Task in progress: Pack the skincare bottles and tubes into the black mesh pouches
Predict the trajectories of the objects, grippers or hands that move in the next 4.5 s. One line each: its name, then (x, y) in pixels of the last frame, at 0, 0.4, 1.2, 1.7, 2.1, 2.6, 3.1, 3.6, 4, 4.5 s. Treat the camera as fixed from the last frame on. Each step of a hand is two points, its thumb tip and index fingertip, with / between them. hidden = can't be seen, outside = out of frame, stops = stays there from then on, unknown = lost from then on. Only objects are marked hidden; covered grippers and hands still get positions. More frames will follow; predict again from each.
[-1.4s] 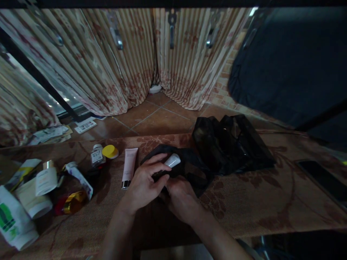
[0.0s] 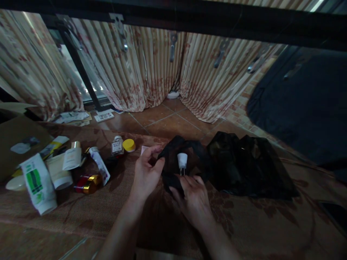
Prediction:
pink tube with silver cap: (145, 150) (145, 155) (145, 152) (137, 151) (135, 166) (138, 169) stops
left hand: (163, 158)/(162, 148) (150, 155)/(147, 150) (143, 151)/(149, 147) (136, 148)/(144, 145) (139, 149)/(141, 148) (148, 151)/(149, 153) (149, 152)/(150, 155) (147, 151)/(148, 154) (146, 152)/(147, 154) (141, 153)/(146, 152)
right hand: (173, 186)/(172, 178) (164, 188)/(165, 182) (161, 187)/(162, 189) (159, 187)/(161, 191) stops

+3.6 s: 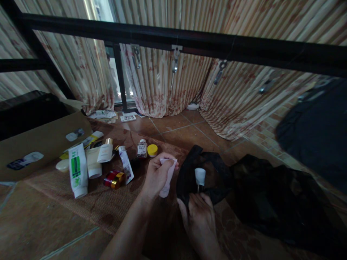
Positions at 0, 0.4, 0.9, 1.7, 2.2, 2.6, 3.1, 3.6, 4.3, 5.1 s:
left hand: (176, 160)/(176, 163) (174, 161)/(175, 163) (170, 161)/(174, 161) (179, 164)/(177, 163) (179, 165)/(179, 165) (177, 164)/(180, 165) (175, 163)/(179, 163) (172, 164)/(178, 162) (178, 163)/(180, 166) (183, 167)/(183, 169)

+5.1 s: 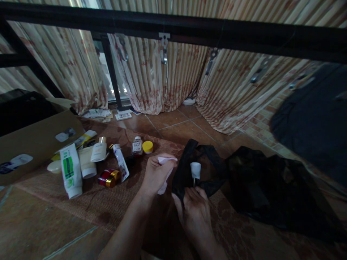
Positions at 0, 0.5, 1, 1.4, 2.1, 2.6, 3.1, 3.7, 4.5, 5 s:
left hand: (178, 162)/(177, 164) (176, 163)/(179, 162) (176, 165)/(180, 166) (175, 164)/(181, 165) (173, 163)/(179, 164) (171, 164)/(179, 164) (170, 163)/(178, 162) (169, 162)/(174, 164) (169, 162)/(176, 162) (176, 163)/(178, 162)

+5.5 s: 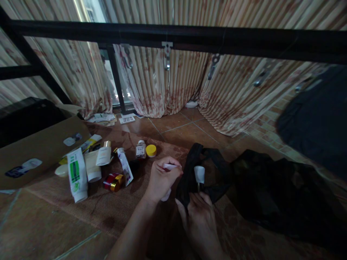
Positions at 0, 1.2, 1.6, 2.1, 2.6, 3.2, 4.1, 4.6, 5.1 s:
pink tube with silver cap: (169, 181) (172, 177) (172, 175) (175, 167) (172, 165) (168, 164) (167, 165) (168, 168) (171, 159)
left hand: (181, 169)/(181, 170) (180, 161)/(177, 176) (179, 165)/(180, 174) (188, 165)/(182, 163) unknown

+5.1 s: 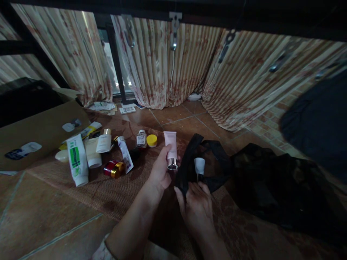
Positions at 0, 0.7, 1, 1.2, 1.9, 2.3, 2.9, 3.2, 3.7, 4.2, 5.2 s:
left hand: (171, 148)/(177, 153) (174, 153)/(183, 149) (174, 153)/(183, 151) (175, 154)/(183, 151) (176, 151)/(181, 153) stops

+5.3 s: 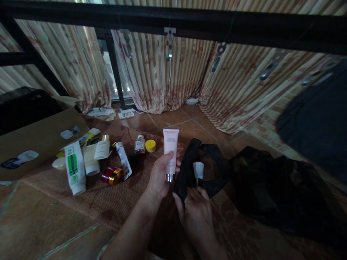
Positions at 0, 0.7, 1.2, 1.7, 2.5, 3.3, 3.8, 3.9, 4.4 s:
left hand: (175, 153)/(179, 157) (169, 149)/(179, 157) (164, 152)/(175, 158) stops

